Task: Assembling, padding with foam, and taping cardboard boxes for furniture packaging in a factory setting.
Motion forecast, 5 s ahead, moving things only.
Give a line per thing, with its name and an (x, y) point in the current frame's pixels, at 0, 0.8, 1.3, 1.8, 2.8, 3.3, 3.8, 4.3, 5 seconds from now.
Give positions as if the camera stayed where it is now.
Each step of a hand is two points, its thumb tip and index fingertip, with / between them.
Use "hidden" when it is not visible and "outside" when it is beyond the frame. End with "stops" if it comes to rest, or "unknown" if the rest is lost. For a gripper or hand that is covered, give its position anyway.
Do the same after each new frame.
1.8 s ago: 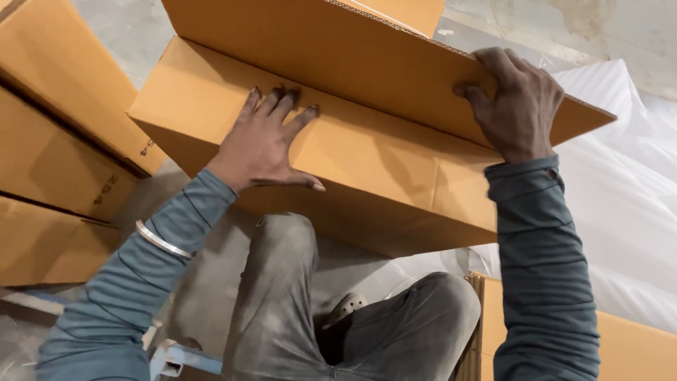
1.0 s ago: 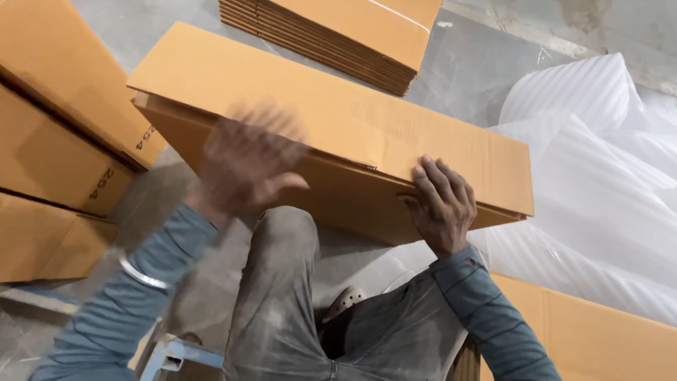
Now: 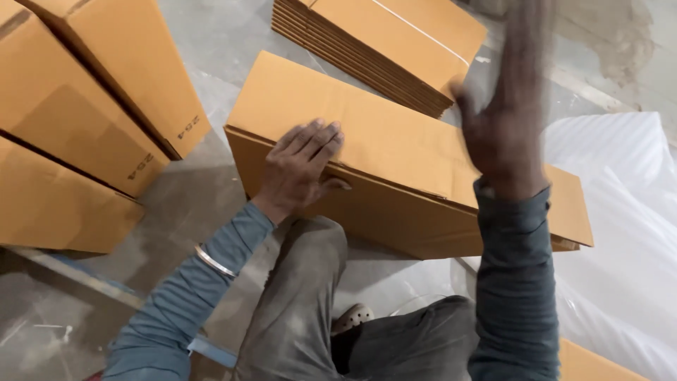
long brown cardboard box: (397, 169) (391, 166) (380, 161) (366, 163) (363, 179) (376, 191) (441, 201) (381, 183) (342, 171)
roll of clear packing tape: hidden hidden outside outside outside outside outside (611, 174) (548, 167)
left hand: (349, 184)/(339, 137) (352, 189)/(331, 153) (353, 187)/(331, 154) (411, 227)/(418, 174) (446, 229)/(446, 194) (544, 177)/(533, 171) (546, 174)/(536, 169) (539, 161)/(536, 158) (571, 148)/(566, 147)
right hand: (431, 111)/(469, 48) (477, 192)/(488, 152) (548, 190)/(594, 185) (531, 203)/(564, 208) (510, 193)/(523, 174) (551, 225)/(564, 219) outside (565, 189)/(575, 184) (535, 176)/(532, 175)

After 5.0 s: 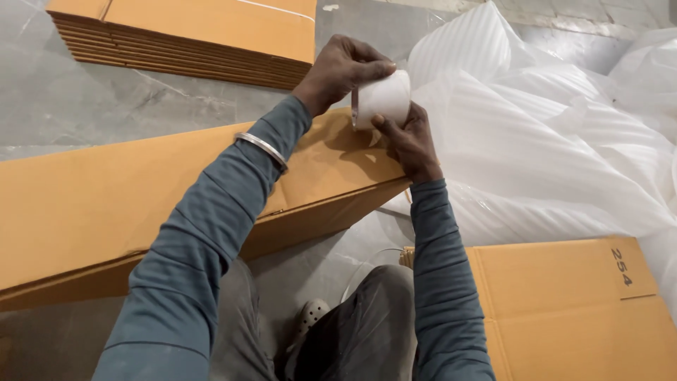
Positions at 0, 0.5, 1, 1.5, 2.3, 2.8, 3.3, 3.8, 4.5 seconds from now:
long brown cardboard box: (169, 206) (165, 194) (176, 195) (174, 194) (193, 199) (204, 194) (217, 183) (231, 181) (232, 182)
roll of clear packing tape: (381, 101) (394, 159) (385, 150) (385, 149) (387, 154) (385, 153) (392, 151) (393, 150) (398, 149)
left hand: (392, 72)/(391, 71) (347, 58)/(341, 68) (354, 85)/(337, 90) (349, 99)/(334, 105) (372, 85)/(353, 104) (384, 82)/(359, 101) (395, 80)/(352, 95) (393, 84)/(345, 111) (394, 85)/(346, 98)
right hand: (374, 116)/(375, 114) (397, 177)/(395, 148) (411, 148)/(397, 130) (411, 149)/(396, 136) (404, 157)/(392, 146) (400, 159)/(391, 148) (407, 157)/(399, 142) (409, 156)/(400, 138) (413, 157)/(405, 139)

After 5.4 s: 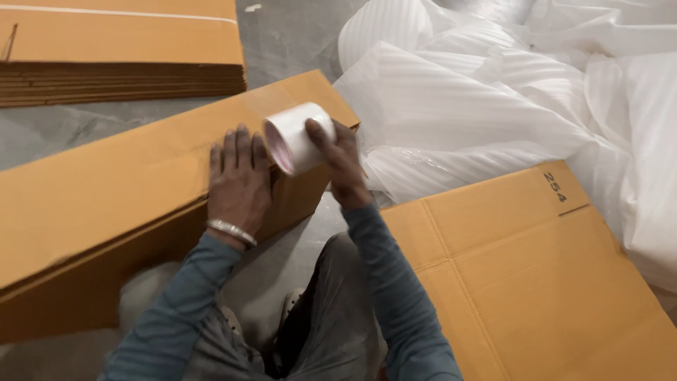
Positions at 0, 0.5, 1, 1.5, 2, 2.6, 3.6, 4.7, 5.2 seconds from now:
long brown cardboard box: (148, 206) (134, 205) (171, 185) (152, 187) (153, 188) (145, 191) (138, 186) (141, 188) (164, 166)
roll of clear packing tape: (299, 139) (315, 189) (328, 178) hidden hidden hidden (317, 151) (319, 155) (323, 143)
left hand: (265, 167)/(253, 134) (277, 161)/(246, 129) (322, 165)/(322, 157) (335, 165)/(334, 161) (339, 177)/(336, 160) (342, 161)/(338, 155) (306, 76)/(273, 49) (307, 77)/(278, 80) (161, 109)/(128, 79)
right hand: (310, 124)/(300, 131) (318, 170)/(312, 174) (319, 166)/(313, 165) (324, 179)/(329, 165) (328, 176)/(323, 174) (334, 179)/(327, 178) (318, 145)/(334, 137) (322, 146)/(340, 144) (325, 137)/(348, 131)

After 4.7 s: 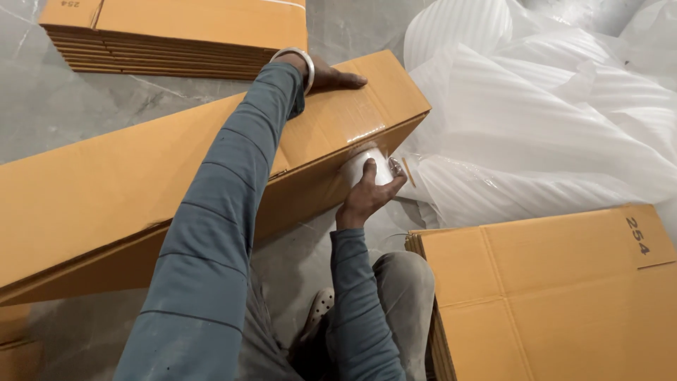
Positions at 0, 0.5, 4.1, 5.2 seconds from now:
long brown cardboard box: (190, 185) (203, 174) (5, 284) outside
roll of clear packing tape: (367, 169) (373, 157) (229, 68) (181, 159)
left hand: (365, 88)/(333, 86) (218, 110)/(190, 77) (102, 178)/(69, 143) (167, 124)/(171, 115)
right hand: (372, 161)/(391, 160) (376, 152)/(401, 147) (236, 68)/(226, 39) (179, 162)/(163, 85)

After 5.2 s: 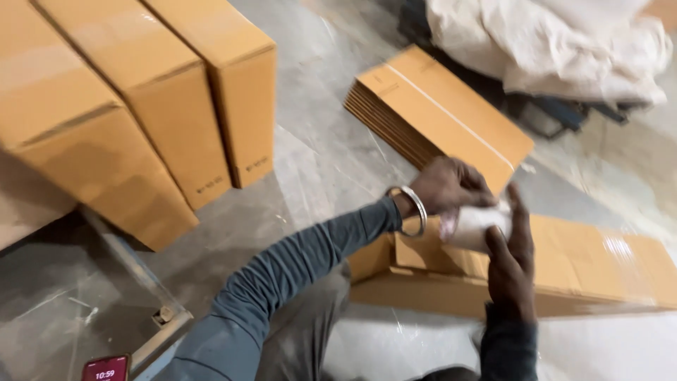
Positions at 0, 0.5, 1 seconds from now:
roll of clear packing tape: (476, 225) (488, 293) (489, 279)
left hand: (491, 204)/(490, 200) (463, 173)/(451, 175) (444, 193)/(434, 200)
right hand: (489, 229)/(513, 188) (498, 303)/(538, 248) (511, 303)/(528, 263)

